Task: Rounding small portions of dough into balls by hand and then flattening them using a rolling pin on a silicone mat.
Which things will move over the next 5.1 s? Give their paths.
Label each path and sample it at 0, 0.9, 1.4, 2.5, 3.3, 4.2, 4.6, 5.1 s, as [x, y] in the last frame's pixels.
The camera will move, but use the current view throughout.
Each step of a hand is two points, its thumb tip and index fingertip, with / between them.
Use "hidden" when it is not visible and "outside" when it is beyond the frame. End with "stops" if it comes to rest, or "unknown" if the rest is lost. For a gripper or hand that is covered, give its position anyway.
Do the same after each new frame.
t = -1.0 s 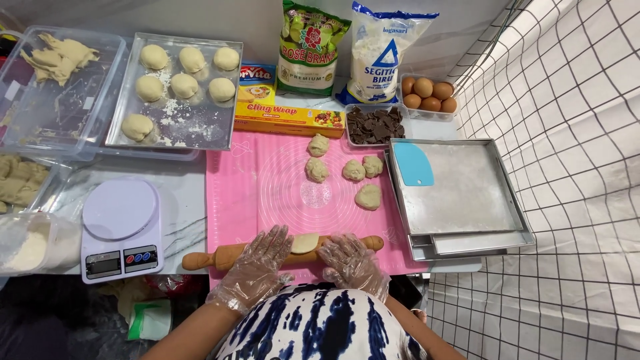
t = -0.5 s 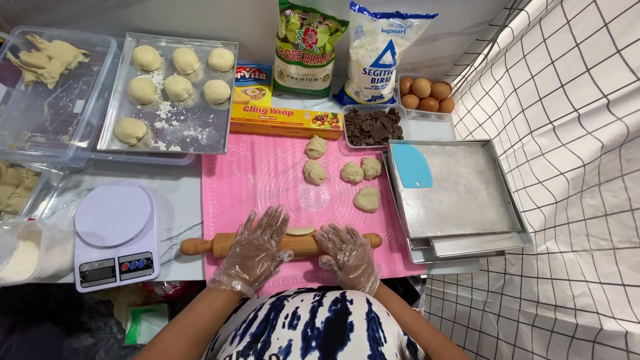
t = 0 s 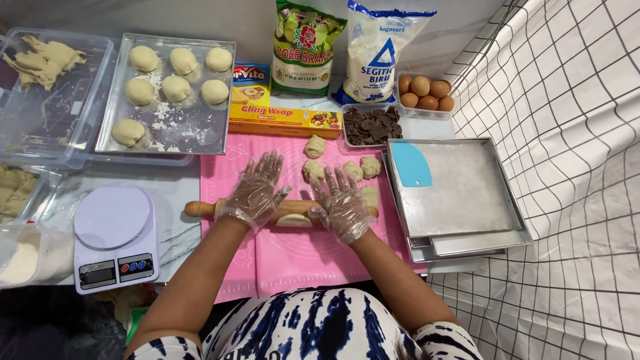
wooden rolling pin: [282, 211] [280, 200] [281, 227] [278, 240] [280, 197] [277, 219] [276, 242] [272, 250]
flat oval dough piece: [294, 219] [292, 201] [295, 214] [294, 219] [292, 226] stops
left hand: [287, 194]/[280, 163] [284, 161]/[274, 135] [292, 231]/[280, 188] [286, 247]/[278, 214] [278, 152]/[273, 133] [283, 207]/[273, 171] [285, 263]/[277, 217] [261, 272]/[253, 240]
right hand: [308, 212]/[311, 180] [308, 183]/[313, 157] [307, 247]/[314, 206] [315, 259]/[316, 228] [309, 166]/[320, 144] [301, 225]/[310, 189] [314, 269]/[314, 233] [344, 259]/[334, 237]

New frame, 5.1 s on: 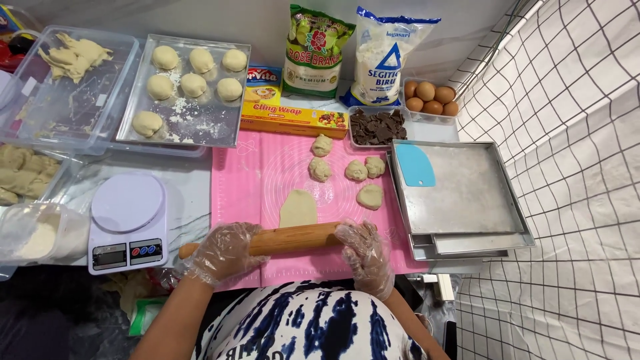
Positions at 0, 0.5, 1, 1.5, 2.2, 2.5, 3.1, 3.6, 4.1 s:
wooden rolling pin: [278, 241] [217, 225] [206, 214] [206, 205] [193, 223] stops
left hand: [266, 264]/[260, 233] [209, 261]/[196, 253] [203, 244]/[183, 244] [209, 243]/[184, 228] [281, 208]/[272, 188] [278, 208]/[271, 189] stops
right hand: [347, 251]/[338, 230] [358, 236]/[350, 221] [322, 230]/[318, 219] [349, 215]/[344, 202] [410, 128]/[412, 121] [384, 127]/[386, 123] [373, 124]/[374, 124] [383, 119]/[378, 120] [407, 111]/[413, 121]

